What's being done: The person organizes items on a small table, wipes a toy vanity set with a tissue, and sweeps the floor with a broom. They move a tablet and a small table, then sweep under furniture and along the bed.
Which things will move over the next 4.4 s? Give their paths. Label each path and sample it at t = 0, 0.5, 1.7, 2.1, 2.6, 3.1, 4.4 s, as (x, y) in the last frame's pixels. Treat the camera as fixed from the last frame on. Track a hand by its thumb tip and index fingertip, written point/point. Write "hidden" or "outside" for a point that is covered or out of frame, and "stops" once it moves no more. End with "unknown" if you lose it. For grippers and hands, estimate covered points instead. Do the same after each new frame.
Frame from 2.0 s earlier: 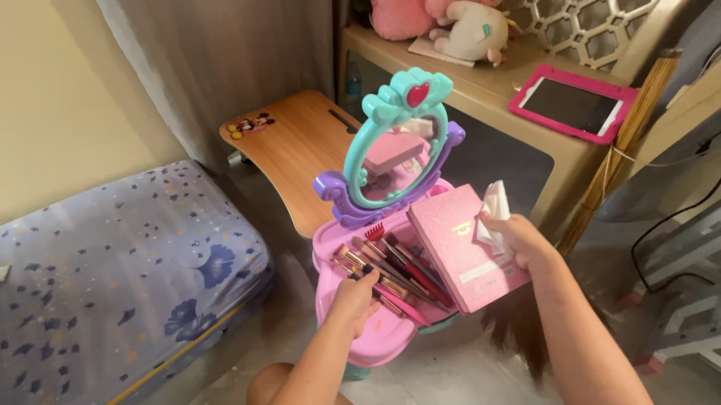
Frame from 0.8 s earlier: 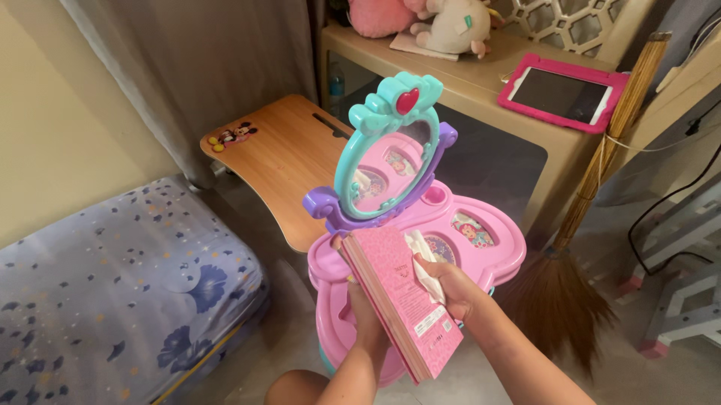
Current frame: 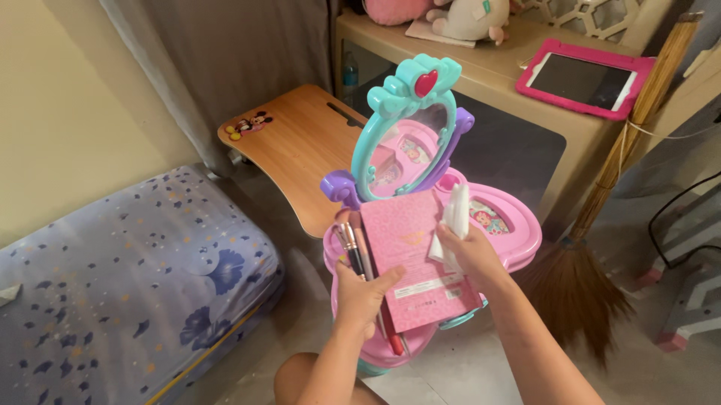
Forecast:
pink glitter makeup box: (417, 259) (365, 277) (324, 253) (347, 258) (351, 261) (381, 276) (368, 280)
bunch of makeup brushes: (366, 276) (314, 290) (264, 264) (287, 267) (292, 267) (332, 296) (311, 298)
white tissue: (453, 225) (484, 165) (375, 236) (416, 279) (505, 241) (538, 195) (454, 175)
left hand: (400, 267)/(362, 252) (350, 283)/(307, 271) (306, 260)/(258, 238) (327, 261)/(286, 238) (332, 265)/(285, 245) (365, 283)/(334, 269) (347, 293)/(317, 281)
right hand: (441, 228)/(437, 234) (478, 190)/(480, 180) (352, 251)/(342, 244) (429, 308)/(409, 291) (490, 264)/(476, 263) (543, 221)/(539, 206) (448, 201)/(448, 180)

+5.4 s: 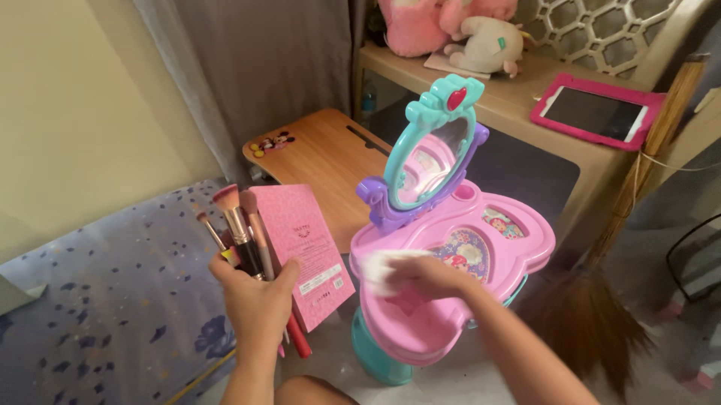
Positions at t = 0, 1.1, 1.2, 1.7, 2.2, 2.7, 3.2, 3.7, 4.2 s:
pink toy vanity with teal mirror: (442, 231) (442, 231) (442, 231) (442, 231) (441, 227) (435, 233) (432, 237) (422, 242) (423, 166)
pink glitter makeup box: (304, 253) (363, 277) (364, 278) (362, 278) (444, 306) (461, 267) hidden hidden hidden
bunch of makeup brushes: (255, 264) (322, 279) (324, 280) (319, 285) (380, 292) (423, 281) hidden hidden hidden
white tissue: (385, 270) (522, 223) (446, 248) (519, 204) (532, 243) (547, 290) (546, 284) hidden hidden
left hand: (296, 263)/(233, 249) (357, 280)/(299, 261) (359, 281)/(302, 261) (350, 282)/(297, 268) (414, 301)/(401, 277) (436, 269)/(415, 264) (403, 288)/(368, 267) (362, 327)/(359, 329) (330, 280)/(335, 279)
right hand: (410, 286)/(393, 280) (525, 235)/(514, 231) (480, 244)/(472, 234) (503, 223)/(507, 222) (536, 234)/(534, 251) (531, 250)/(526, 267) (532, 247)/(527, 258) (516, 235)/(518, 250) (564, 149)/(558, 157)

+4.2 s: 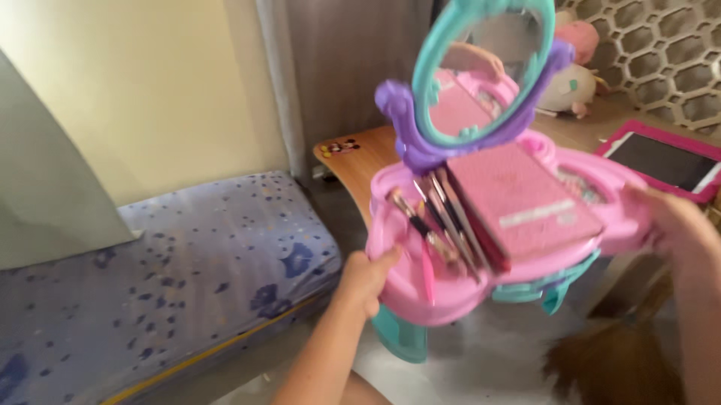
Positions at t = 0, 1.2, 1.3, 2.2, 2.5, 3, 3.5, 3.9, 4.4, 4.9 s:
pink toy vanity with teal mirror: (490, 174) outside outside outside outside hidden hidden hidden hidden hidden
right hand: (627, 187)/(620, 195) outside outside outside outside outside outside (206, 264)/(196, 269) (377, 261)/(380, 267) (385, 258)/(383, 259)

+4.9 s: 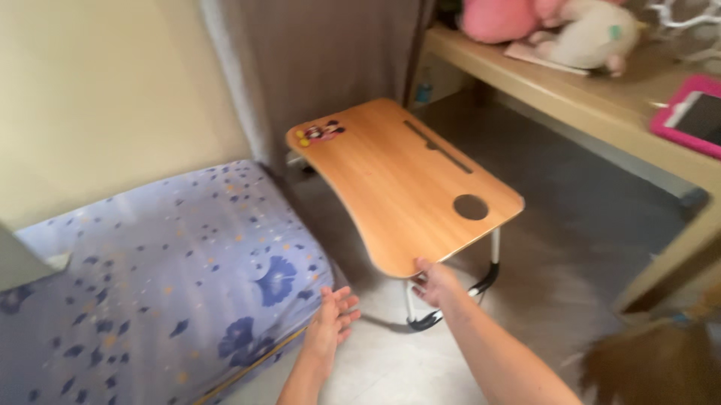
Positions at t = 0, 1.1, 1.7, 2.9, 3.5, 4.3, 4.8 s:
straw broom: (676, 349) (676, 349) outside outside outside outside outside
tablet in pink case: (694, 117) (694, 117) (694, 117) outside outside outside outside
left hand: (326, 290)/(348, 291) (543, 283)/(540, 292) outside/(699, 174) outside outside outside outside
right hand: (418, 260)/(415, 261) outside outside outside outside outside outside

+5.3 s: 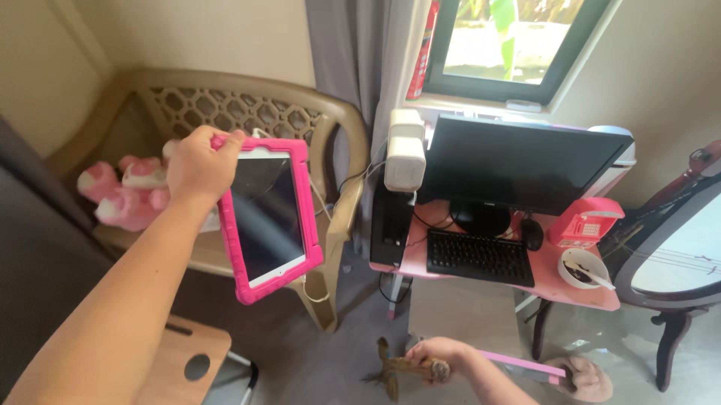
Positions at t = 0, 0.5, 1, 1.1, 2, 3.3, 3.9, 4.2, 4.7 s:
straw broom: (406, 366) (425, 354) (423, 338) (433, 341) (469, 309) (470, 311) (406, 327) (375, 336) (238, 314)
tablet in pink case: (268, 217) (337, 281) (427, 271) (440, 273) (482, 242) (497, 220) (494, 208) stops
left hand: (241, 137)/(226, 147) (365, 226)/(352, 224) (465, 239)/(447, 236) (479, 237)/(460, 234) (500, 217)/(522, 205) (500, 219)/(501, 206) (382, 298)/(381, 295) (328, 344)/(324, 333) outside
right hand: (414, 361)/(407, 359) (445, 328)/(432, 336) (432, 331)/(437, 324) (442, 320)/(444, 317) (470, 288)/(466, 284) (470, 302)/(470, 300) (401, 306)/(406, 299) (353, 323)/(349, 310) (260, 248)/(262, 235)

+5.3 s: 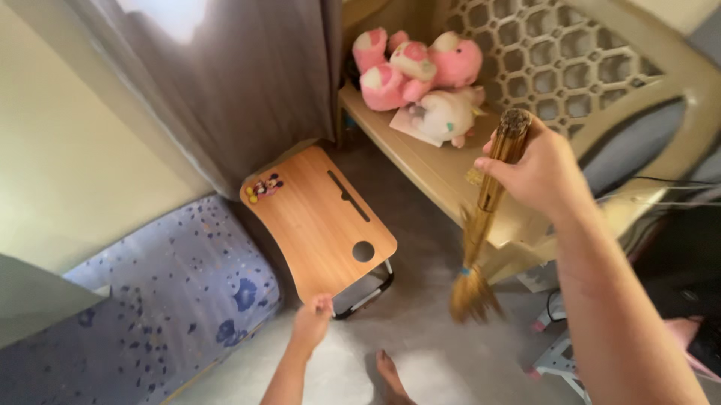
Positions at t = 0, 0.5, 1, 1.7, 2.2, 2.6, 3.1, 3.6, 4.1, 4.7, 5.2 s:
wooden folding lap table: (319, 223) (319, 223) (313, 222) (300, 211) (304, 261) (292, 260) (259, 200) (171, 170) (170, 197) (179, 200) (182, 196)
straw broom: (481, 225) (391, 171) (368, 174) (379, 174) (387, 239) (383, 199) (331, 159) (289, 146) (266, 182) (283, 200) (266, 170)
left hand: (330, 305)/(329, 298) (328, 279)/(330, 283) (332, 282)/(345, 292) (300, 248)/(296, 247) (264, 232)/(261, 230) (252, 217)/(245, 221) (212, 153)/(205, 155) (129, 124)/(122, 124) (140, 163)/(134, 159) (154, 158)/(146, 148) (159, 158)/(152, 146)
right hand: (484, 163)/(500, 144) (410, 199)/(408, 186) (414, 177)/(402, 188) (440, 252)/(433, 221) (481, 267)/(453, 244) (422, 213)/(409, 221) (363, 178)/(353, 185) (300, 155)/(300, 160) (272, 189)/(271, 191) (291, 216)/(292, 218) (248, 192)/(253, 192)

